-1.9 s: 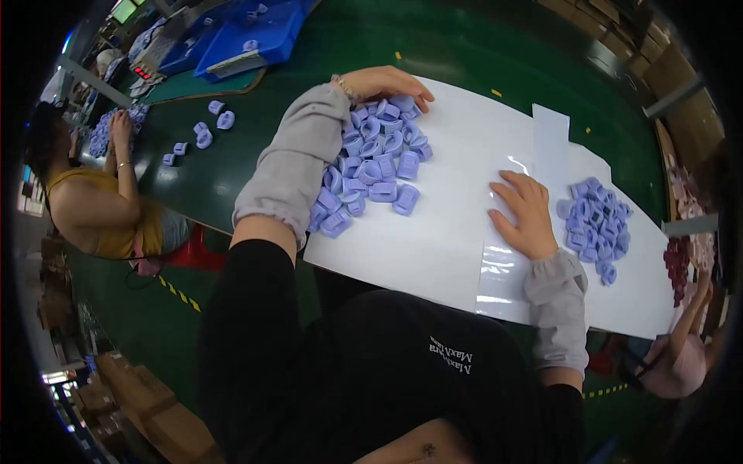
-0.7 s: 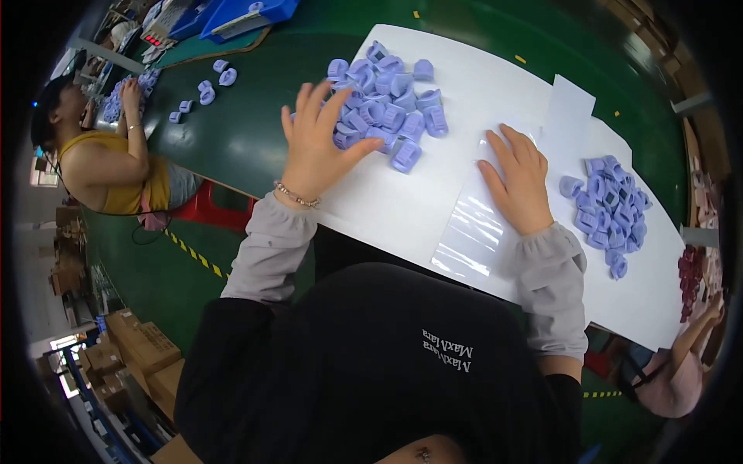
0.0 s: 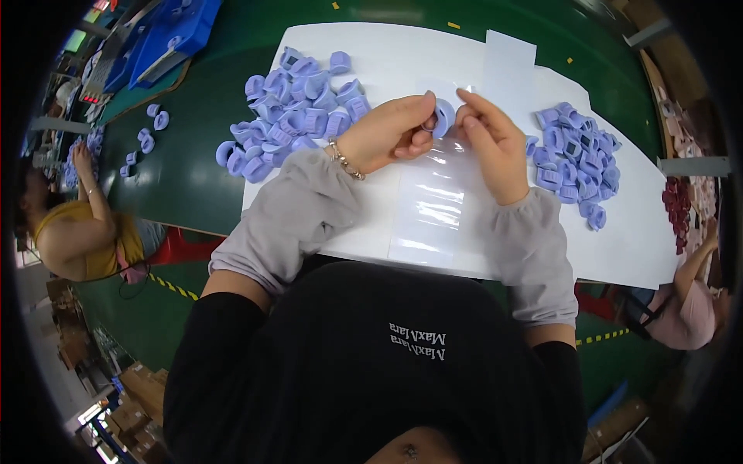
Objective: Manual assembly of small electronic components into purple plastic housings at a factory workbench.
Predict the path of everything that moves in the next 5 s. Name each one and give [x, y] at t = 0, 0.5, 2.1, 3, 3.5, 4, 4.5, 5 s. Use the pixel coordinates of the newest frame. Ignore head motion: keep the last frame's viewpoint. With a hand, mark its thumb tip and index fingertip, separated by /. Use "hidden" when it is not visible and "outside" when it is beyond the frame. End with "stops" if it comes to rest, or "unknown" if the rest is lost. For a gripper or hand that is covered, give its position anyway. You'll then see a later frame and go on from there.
purple ring counter with display: [442, 117] [442, 112] [415, 77] [447, 123] [447, 124] [449, 125] [540, 131] hidden
glossy strip of protective films: [432, 195] [432, 195] [432, 178] [426, 196] stops
left hand: [433, 102]/[435, 123] [440, 134]/[443, 120] [426, 107]/[422, 82] [441, 141]/[444, 133] [440, 142]/[446, 130] [443, 147]/[444, 135] [402, 115]/[401, 90] [362, 110]/[363, 96]
right hand: [465, 122]/[458, 91] [451, 130]/[444, 97] [451, 122]/[448, 105] [456, 134]/[459, 131] [455, 134]/[459, 129] [454, 130]/[454, 119] [525, 134]/[540, 120] [467, 113]/[471, 87]

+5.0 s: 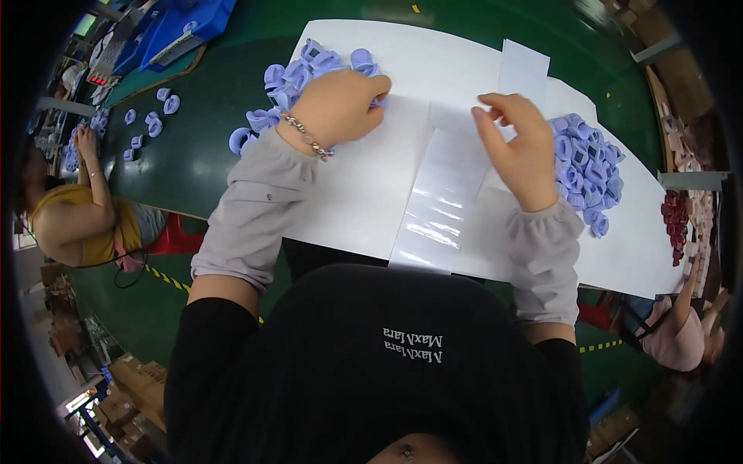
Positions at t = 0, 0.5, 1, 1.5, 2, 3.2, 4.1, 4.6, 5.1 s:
purple ring counter with display: [378, 101] [464, 124] [464, 112] [447, 95] [430, 80] [450, 92] [452, 90] [464, 103] [472, 113]
left hand: [380, 106]/[382, 93] [453, 112]/[446, 123] [453, 128]/[463, 116] [443, 107]/[447, 99] [442, 105]/[430, 82] [453, 121]/[445, 89] [452, 120]/[447, 89] [454, 116]/[456, 95] [460, 128]/[467, 109]
right hand: [484, 116]/[489, 91] [457, 148]/[460, 108] [462, 133]/[470, 89] [475, 152]/[475, 124] [466, 146]/[465, 133] [471, 132]/[472, 124] [473, 131]/[475, 127] [480, 130]/[485, 124] [482, 129]/[486, 123]

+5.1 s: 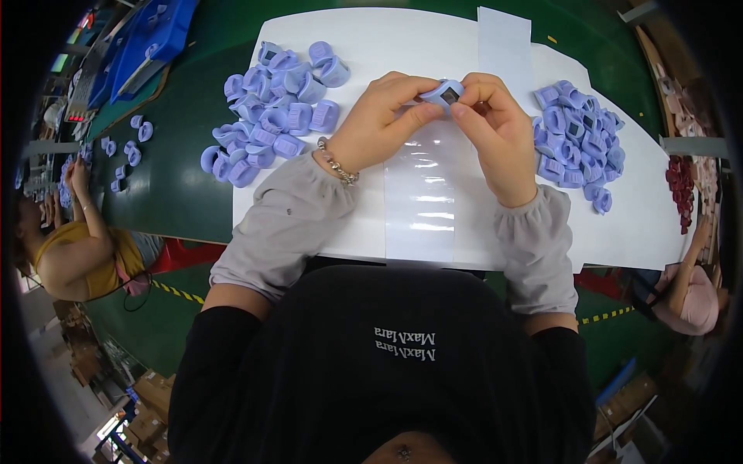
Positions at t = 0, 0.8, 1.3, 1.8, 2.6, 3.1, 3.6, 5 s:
purple ring counter with display: hidden hidden hidden [314, 63] [430, 86] [407, 66] [392, 56] [431, 96]
glossy strip of protective films: [420, 188] [420, 188] [420, 188] [420, 188] [420, 188] [420, 188] [412, 171] [405, 189]
left hand: [434, 112]/[440, 90] [434, 114]/[440, 92] [432, 124]/[441, 101] [334, 58]/[319, 55] [422, 107]/[435, 96] [406, 85]/[413, 72] [410, 88]/[396, 64] [428, 119]/[433, 99]
right hand: [457, 111]/[461, 104] [455, 107]/[460, 103] [456, 113]/[450, 95] [619, 136]/[627, 134] [440, 108]/[433, 66] [442, 116]/[435, 92] [441, 102]/[440, 89] [444, 111]/[449, 107]

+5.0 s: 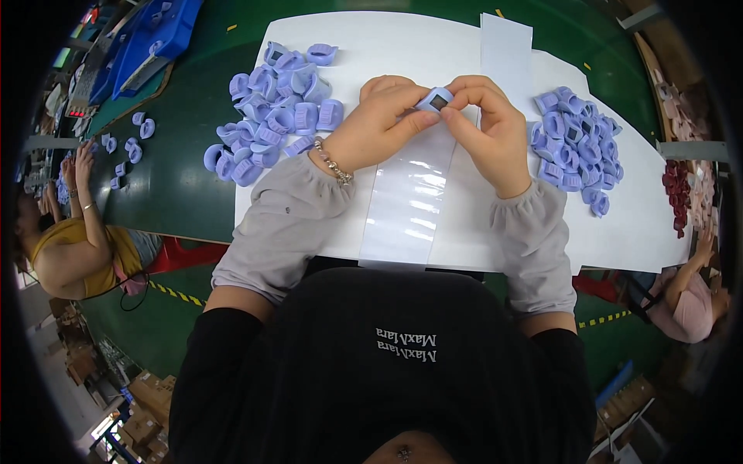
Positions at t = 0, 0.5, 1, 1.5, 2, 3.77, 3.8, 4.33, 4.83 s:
purple ring counter with display: [435, 100] [436, 102] [438, 103] [547, 124] hidden hidden hidden hidden hidden
purple ring counter with display: [322, 55] [322, 55] [322, 55] [354, 54] [394, 56] [424, 76] [422, 74] [410, 63] [406, 63]
glossy strip of protective films: [407, 195] [407, 195] [407, 195] [407, 195] [407, 195] [407, 195] [407, 195] [422, 182] [433, 172]
left hand: [432, 123]/[437, 103] [433, 122]/[437, 104] [432, 124]/[436, 107] [375, 82]/[370, 58] [391, 54]/[382, 67] [414, 93]/[428, 84] [413, 91]/[427, 82] [410, 83]/[415, 70] [415, 89]/[412, 68]

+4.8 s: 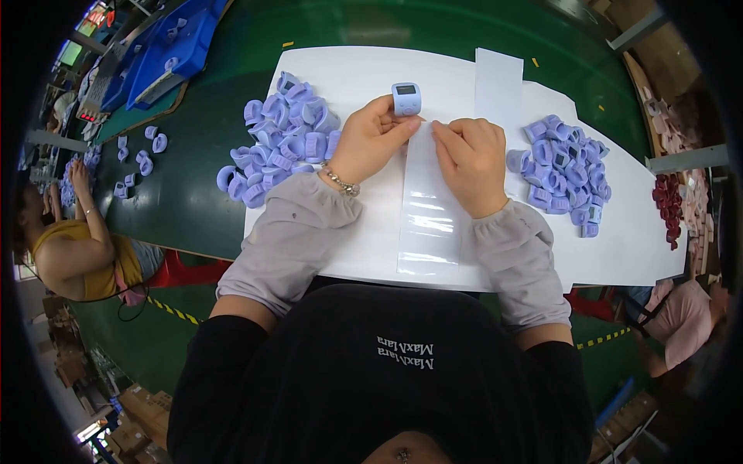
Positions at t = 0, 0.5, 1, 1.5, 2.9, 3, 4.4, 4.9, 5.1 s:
purple ring counter with display: [406, 99] [418, 112] [437, 135] [435, 135] hidden hidden hidden hidden hidden
purple ring counter with display: hidden hidden hidden hidden [292, 83] [306, 96] [435, 122] [429, 123] [423, 117]
left hand: [415, 123]/[412, 103] [415, 135]/[419, 117] [429, 153]/[435, 137] [427, 153]/[433, 137] [305, 80]/[299, 74] [318, 96]/[311, 87] [429, 142]/[429, 119] [423, 138]/[434, 128] [419, 133]/[429, 124]
right hand: [440, 139]/[437, 128] [446, 149]/[451, 144] [447, 151]/[453, 147] unknown

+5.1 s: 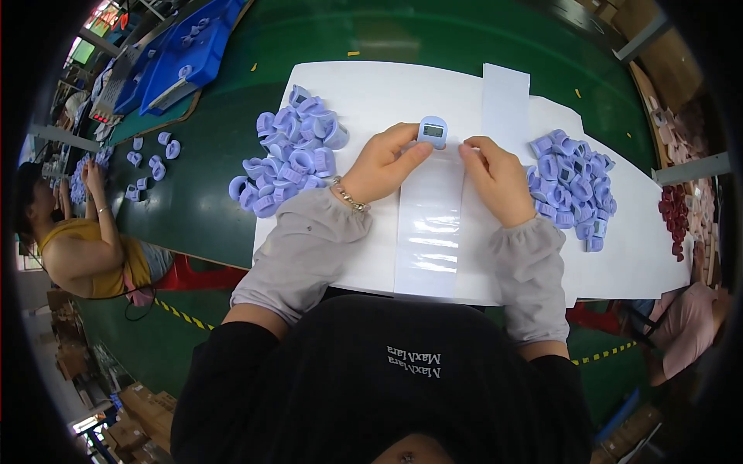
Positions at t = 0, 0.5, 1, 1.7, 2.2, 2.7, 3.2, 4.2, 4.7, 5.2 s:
purple ring counter with display: [432, 132] [421, 116] [413, 112] [410, 107] [413, 108] [409, 104] [405, 103] [447, 149] [447, 150] [449, 160]
glossy strip of protective films: [430, 218] [440, 205] [440, 212] [424, 212] [410, 216] [423, 221] [415, 220] [421, 233] stops
left hand: [427, 149]/[437, 139] [418, 131]/[427, 118] [423, 140]/[421, 117] [426, 146]/[419, 116] [431, 158]/[421, 117] [431, 143]/[419, 113] [428, 144]/[411, 112] [439, 167]/[445, 150] [440, 168]/[445, 153] [441, 177]/[447, 159]
right hand: [465, 159]/[467, 142] [446, 157]/[453, 128] [461, 152]/[461, 125] [459, 150]/[460, 146] [449, 160]/[449, 148] [460, 156]/[456, 150] [452, 158]/[451, 147] [457, 162]/[459, 156] [457, 161]/[459, 156] [453, 161]/[448, 152]

